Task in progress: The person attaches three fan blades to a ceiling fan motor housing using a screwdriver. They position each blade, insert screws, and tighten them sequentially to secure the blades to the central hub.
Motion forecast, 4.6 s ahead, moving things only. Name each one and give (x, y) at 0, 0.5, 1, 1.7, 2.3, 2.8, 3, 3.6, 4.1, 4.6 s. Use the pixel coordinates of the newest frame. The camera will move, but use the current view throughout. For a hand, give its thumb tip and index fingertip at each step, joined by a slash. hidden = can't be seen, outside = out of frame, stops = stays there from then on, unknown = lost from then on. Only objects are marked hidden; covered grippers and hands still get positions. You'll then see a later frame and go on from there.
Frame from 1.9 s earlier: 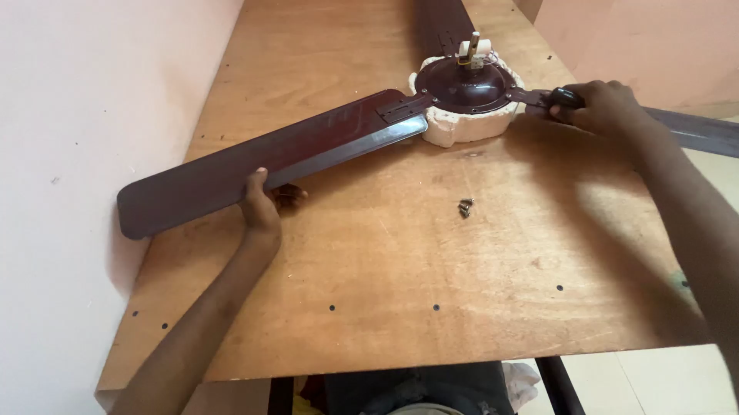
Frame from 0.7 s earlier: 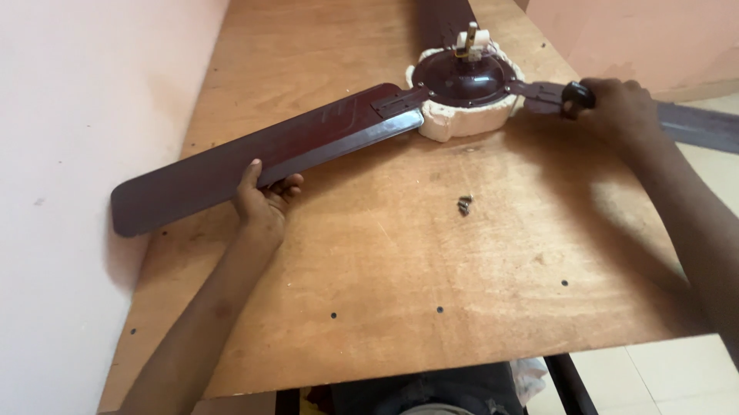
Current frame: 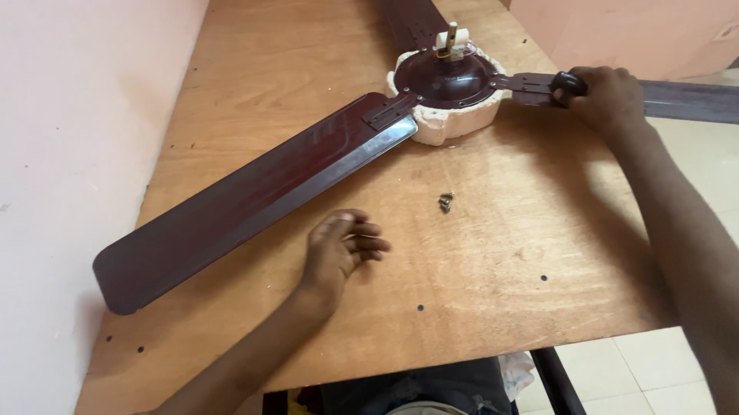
white foam support ring: (448, 122) (450, 121) (450, 121) (452, 121) (456, 121) (450, 121) (454, 123) (456, 126) stops
black-handled screwdriver: (570, 84) (574, 87) (576, 88) (581, 89) (585, 81) (563, 103) (559, 117) (541, 108) (511, 117) (510, 118)
left hand: (344, 216)/(362, 219) (454, 214)/(457, 176) (442, 208)/(452, 204) (438, 213)/(449, 209) (435, 212)/(446, 210) (436, 211)/(445, 207) (447, 207)/(452, 200) (429, 193)/(438, 190) (448, 106)/(457, 101) (461, 102)/(466, 93)
right hand: (557, 93)/(566, 83) (561, 94)/(580, 92) (561, 94)/(581, 93) (569, 90)/(571, 76) (577, 80)/(581, 72) (581, 100)/(578, 97) (580, 118)/(578, 112) (544, 118)/(567, 108) (530, 112)/(528, 106) (528, 114)/(525, 105)

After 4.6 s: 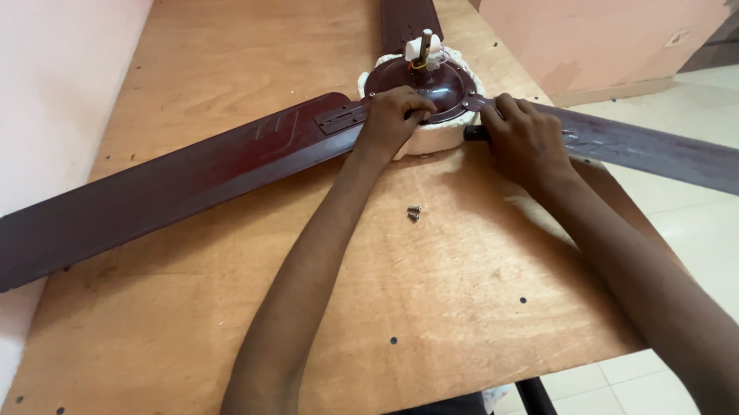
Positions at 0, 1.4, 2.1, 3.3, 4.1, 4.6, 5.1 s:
black-handled screwdriver: (477, 134) (478, 136) (454, 29) (430, 55) (420, 66) (430, 67) (423, 68)
left hand: (428, 114)/(433, 105) (420, 119)/(423, 123) (402, 121)/(423, 108) (414, 118)/(419, 103) stops
right hand: (495, 131)/(493, 121) (495, 138)/(493, 122) (451, 16)/(444, 10) (434, 47)/(425, 5) (410, 44)/(400, 10) (414, 45)/(412, 16) (408, 44)/(412, 13)

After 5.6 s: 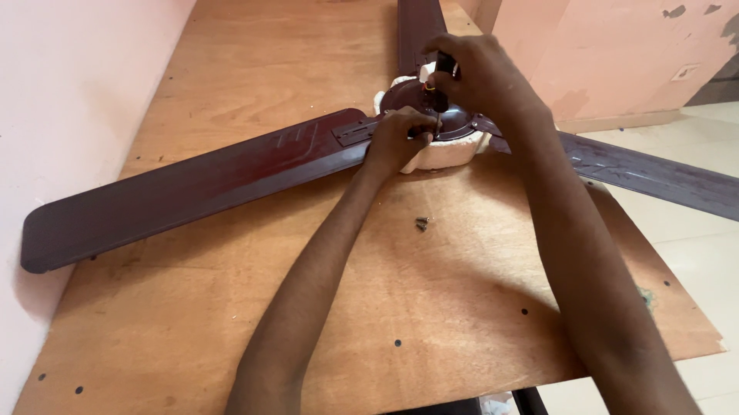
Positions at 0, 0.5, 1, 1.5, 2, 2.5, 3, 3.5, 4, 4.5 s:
left hand: (430, 136)/(436, 124) (429, 135)/(437, 123) (429, 136)/(435, 124) (439, 128)/(436, 112) (438, 125)/(441, 120) (435, 128)/(440, 117) (433, 126)/(439, 121) (454, 112)/(439, 93) (459, 104)/(432, 32) (464, 73)/(441, 15)
right hand: (430, 77)/(426, 48) (427, 75)/(422, 50) (441, 86)/(431, 57) (439, 86)/(436, 66) (433, 89)/(438, 71) (434, 88)/(444, 72) (437, 86)/(431, 50) (445, 94)/(433, 51) (453, 91)/(442, 46) (441, 89)/(444, 44)

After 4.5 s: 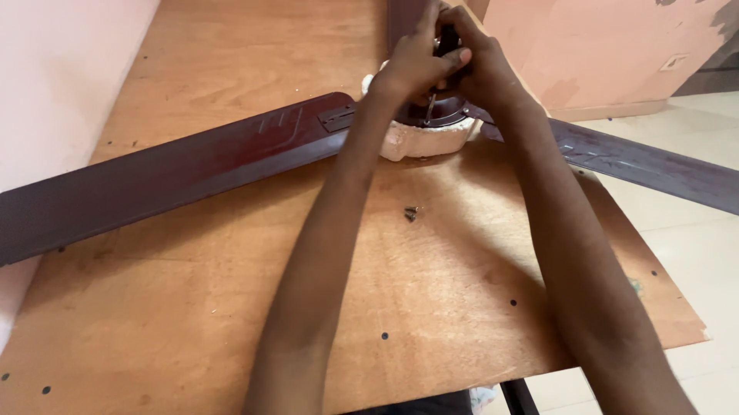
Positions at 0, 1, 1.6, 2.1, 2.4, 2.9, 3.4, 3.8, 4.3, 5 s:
left hand: (460, 60)/outside (453, 69)/(446, 2) (437, 73)/(429, 3) (459, 63)/(438, 28) (448, 70)/(446, 9) (440, 67)/(447, 3) (434, 66)/(449, 3) (434, 65)/outside (430, 73)/(446, 0) (439, 67)/outside
right hand: (437, 77)/(440, 29) (451, 59)/(441, 27) (439, 73)/(437, 32) (451, 64)/(435, 33) (442, 88)/(435, 26) (443, 65)/(436, 26) (443, 71)/(439, 29) (444, 77)/(441, 26) (436, 76)/(438, 28) (433, 78)/(438, 25)

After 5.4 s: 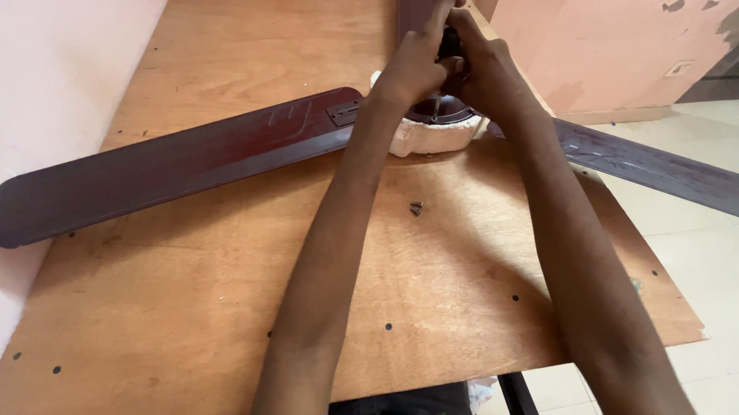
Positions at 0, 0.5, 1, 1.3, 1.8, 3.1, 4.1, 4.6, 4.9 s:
black-handled screwdriver: (447, 62) (447, 57) (446, 63) (448, 65) (462, 55) (457, 64) (439, 68) (464, 86) (457, 116)
left hand: (455, 68)/outside (449, 60)/outside (465, 46)/outside (484, 26)/outside (494, 49)/(479, 20) (481, 74)/(447, 31) (465, 84)/(464, 61) (404, 133)/(371, 81) (316, 163)/(325, 126)
right hand: (435, 73)/(446, 12) (444, 89)/(445, 10) (441, 91)/(439, 24) (445, 86)/(445, 34) (434, 81)/(445, 53) (450, 65)/(446, 69) (446, 75)/(453, 44) (465, 99)/(473, 46) (455, 131)/(460, 104)

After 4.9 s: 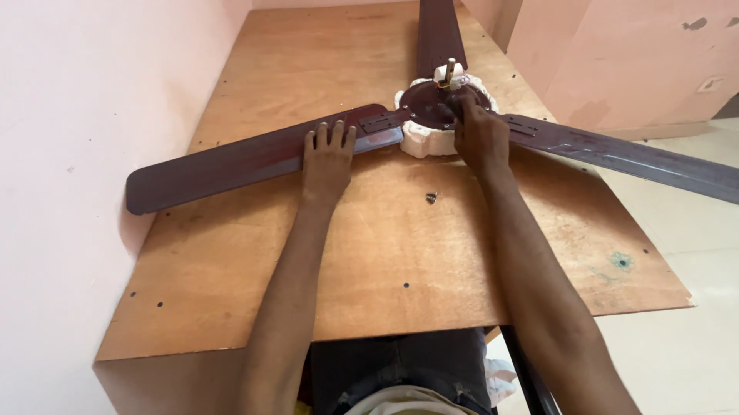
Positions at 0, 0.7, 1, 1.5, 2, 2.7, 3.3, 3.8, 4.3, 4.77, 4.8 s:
maroon three-blade ceiling fan: (446, 105) (444, 96) (439, 92) (432, 90) (443, 88) (445, 96) (446, 89) (457, 89) (450, 90) (444, 94) (445, 95)
white foam support ring: (438, 142) (435, 135) (435, 132) (446, 129) (431, 121) (431, 130) (434, 124) (450, 124) (445, 122) (442, 129) (443, 130)
black-handled screwdriver: (458, 110) (455, 106) (465, 103) (488, 109) (529, 82) (487, 156) (503, 158) (552, 154) (564, 139) stops
left hand: (344, 152)/(352, 122) (329, 165)/(306, 118) (352, 175)/(314, 136) (403, 188)/(386, 172) (475, 205)/(479, 206) (480, 206)/(498, 203) (351, 194)/(361, 191) (306, 178)/(304, 154) (271, 134)/(270, 112) (273, 174)/(273, 149) (273, 178)/(274, 152)
right hand: (457, 122)/(461, 100) (452, 119)/(463, 101) (466, 119)/(473, 91) (480, 113)/(486, 99) (515, 101)/(522, 91) (480, 194)/(483, 152) (487, 186)/(493, 148) (545, 180)/(528, 141) (572, 163)/(543, 129) (572, 152)/(542, 124) (573, 151)/(543, 125)

